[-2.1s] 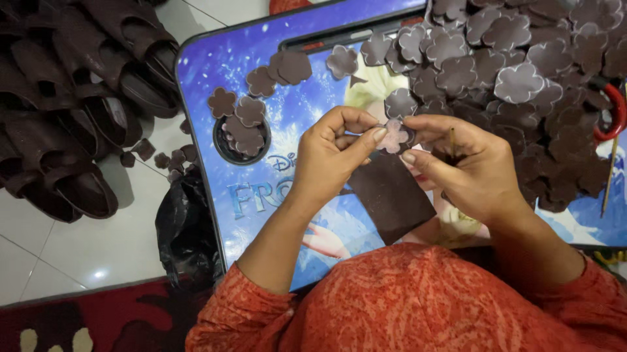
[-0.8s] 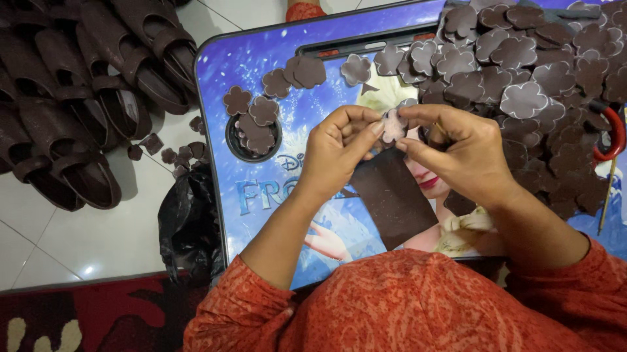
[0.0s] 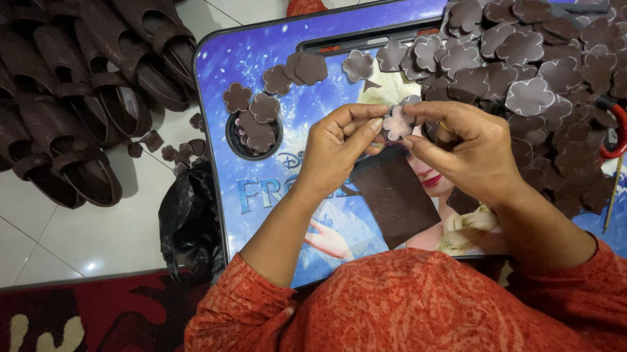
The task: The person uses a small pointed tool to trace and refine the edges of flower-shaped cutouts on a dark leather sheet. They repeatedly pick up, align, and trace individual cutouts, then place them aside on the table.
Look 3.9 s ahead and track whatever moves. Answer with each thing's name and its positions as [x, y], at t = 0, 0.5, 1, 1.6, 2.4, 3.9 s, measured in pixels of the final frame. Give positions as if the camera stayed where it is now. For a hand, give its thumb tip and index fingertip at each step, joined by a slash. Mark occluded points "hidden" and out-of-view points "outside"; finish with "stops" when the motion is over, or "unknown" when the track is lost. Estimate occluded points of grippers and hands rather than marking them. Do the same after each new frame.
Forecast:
pale pink flower template: [398, 123] [397, 125] [396, 126] [398, 128] [402, 133] [413, 149]
thin yellow tracing tool: [445, 128] [443, 129] [442, 130] [457, 116] [460, 118] [456, 218]
left hand: [376, 123]/[385, 111] [376, 122]/[384, 112] [375, 123]/[384, 114] [383, 132]/[381, 114] [387, 138]/[386, 114] [394, 165]/[399, 158]
right hand: [408, 139]/[413, 104] [407, 141]/[412, 106] [406, 143]/[410, 108] [418, 135]/[414, 108] [421, 129]/[417, 121] [428, 169]/[435, 165]

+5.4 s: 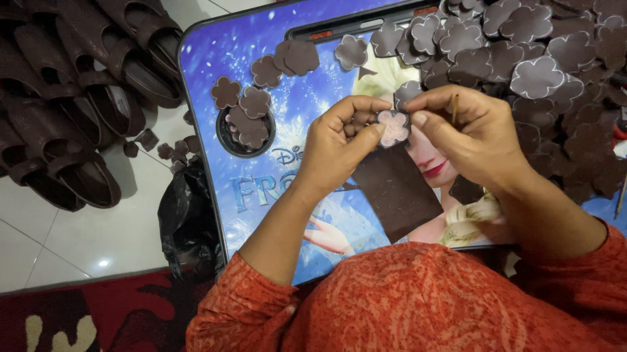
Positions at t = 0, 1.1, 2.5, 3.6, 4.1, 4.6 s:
pale pink flower template: [393, 127] [413, 139] [416, 157] [392, 152] stops
thin yellow tracing tool: [455, 110] hidden [452, 136] [429, 127] [424, 131] [424, 133]
rounded brown leather piece: [302, 57] [302, 57] [385, 158] hidden hidden hidden
left hand: [379, 129]/[386, 108] [398, 140]/[402, 128] [387, 153]/[388, 131] [381, 169]/[390, 135] [379, 168]/[389, 133] [369, 150]/[377, 131]
right hand: [421, 117]/[413, 107] [528, 111]/[536, 85] [430, 150]/[426, 148] [408, 142]/[406, 138] [408, 146]/[406, 133] [405, 146]/[404, 134]

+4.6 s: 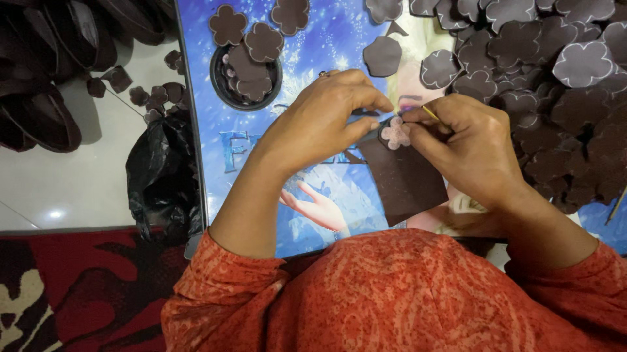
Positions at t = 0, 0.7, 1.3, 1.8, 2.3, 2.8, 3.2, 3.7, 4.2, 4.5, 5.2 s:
thin yellow tracing tool: [434, 115] [452, 119] [429, 126] [419, 126] [421, 126] [422, 125] [420, 126] [427, 123] [425, 122] [431, 129] [447, 148]
left hand: [375, 126]/[386, 106] [383, 132]/[386, 114] [385, 133]/[394, 129] [378, 148]/[397, 130] [369, 138]/[375, 121] [370, 137]/[376, 120] [387, 137]/[376, 120] [386, 135]/[374, 120] [387, 134]/[389, 124] [384, 145]/[391, 140] [390, 196]/[388, 191]
right hand: [412, 127]/[413, 114] [427, 135]/[427, 116] [416, 142]/[419, 115] [407, 151]/[401, 110] [406, 150]/[402, 112] [406, 150]/[400, 113] [405, 149]/[402, 111] [405, 150]/[404, 116] [406, 147]/[408, 113] [454, 119]/[440, 119] [417, 142]/[412, 139]

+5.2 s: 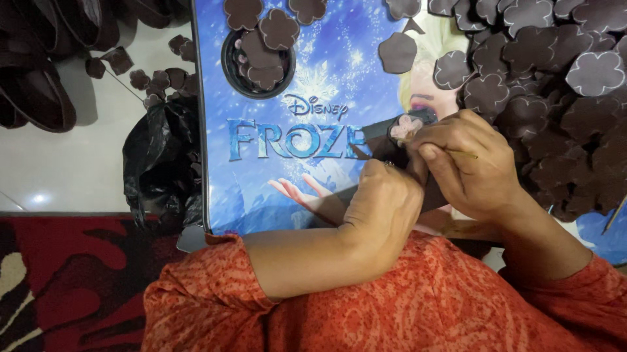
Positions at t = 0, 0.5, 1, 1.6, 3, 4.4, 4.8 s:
thin yellow tracing tool: [453, 151] [450, 148] [453, 140] [462, 131] [468, 137] [457, 146] [445, 152]
left hand: [390, 196]/[388, 191] [393, 198]/[390, 188] [403, 189]/[404, 150] [403, 184]/[407, 136] [405, 132]/[403, 134] [403, 133]/[399, 125] [401, 129]/[400, 123]
right hand: [423, 143]/[418, 140] [422, 142]/[420, 138] [424, 131]/[422, 129] [433, 118]/[429, 122] [441, 129]/[445, 129] [428, 141]/[432, 142] [419, 149]/[424, 146]

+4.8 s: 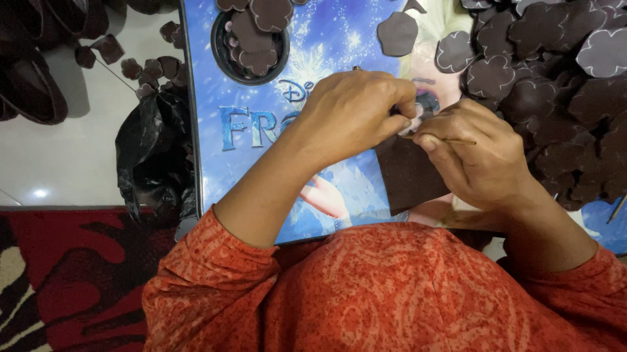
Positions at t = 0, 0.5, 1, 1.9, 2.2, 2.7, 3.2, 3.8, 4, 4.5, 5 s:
pale pink flower template: [412, 120] [410, 118] [410, 118] [409, 122] [406, 122] [403, 123] [401, 124] [377, 94] [385, 97] hidden hidden
thin yellow tracing tool: [447, 140] [451, 139] [445, 144] [462, 127] [462, 122] [456, 119] [485, 116] [411, 100] [423, 107] [500, 81] [491, 88]
rounded brown leather piece: [399, 120] [399, 120] [399, 120] [399, 120] [399, 120] [399, 120] [399, 120] [399, 120] [399, 125] [450, 102] [484, 93]
angular brown leather piece: [397, 33] [397, 33] [397, 33] [397, 33] [397, 33] [397, 33] [397, 33] [397, 33] [397, 33] [394, 40] [389, 44]
left hand: [401, 117]/[401, 111] [393, 114]/[404, 111] [394, 114]/[405, 111] [393, 116]/[400, 114] [392, 116]/[399, 113] [388, 117]/[397, 115] [395, 124]/[398, 110] [391, 106]/[381, 84] [396, 108]/[389, 87] [368, 56]/[381, 27] [379, 67]/[378, 46]
right hand: [420, 138]/[424, 134] [418, 132]/[421, 127] [413, 137]/[419, 133] [441, 121]/[440, 127] [437, 115]/[441, 118] [432, 113]/[436, 115] [467, 99]/[460, 106] [435, 112]/[424, 95] [405, 125]/[413, 107] [468, 95]/[459, 97] [510, 84]/[500, 87]

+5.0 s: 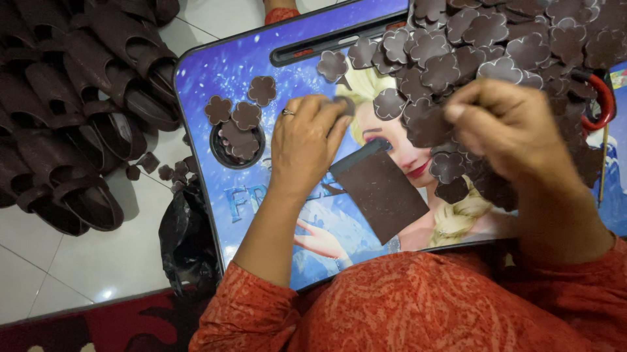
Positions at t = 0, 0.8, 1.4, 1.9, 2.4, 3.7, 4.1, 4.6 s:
pale pink flower template: hidden hidden [339, 103] [342, 110] [352, 106] [394, 136] [393, 143] [392, 144]
thin yellow tracing tool: [443, 114] [430, 128] [399, 159] [389, 201] [400, 156] [430, 114] [421, 120] [416, 122]
dark rectangular leather sheet: [380, 191] [380, 191] [380, 191] [377, 186] [381, 163] [393, 166] stops
rounded brown leather piece: [426, 124] [423, 116] [420, 109] stops
angular brown leather piece: [343, 107] [350, 128] [380, 174] [380, 171] [381, 140] [383, 139] [370, 149] [387, 147]
left hand: [348, 121]/[342, 106] [350, 123]/[341, 117] [335, 107]/[347, 92] [340, 108]/[351, 95] [351, 104]/[361, 74] [380, 157]/[372, 131] [383, 160]/[371, 136] [366, 148]/[369, 134]
right hand: [457, 107]/[451, 111] [404, 135]/[403, 118] [390, 178]/[402, 164] [397, 236]/[365, 182] [405, 186]/[384, 139] [409, 123]/[413, 127] [405, 128]/[416, 133] [402, 130]/[418, 131]

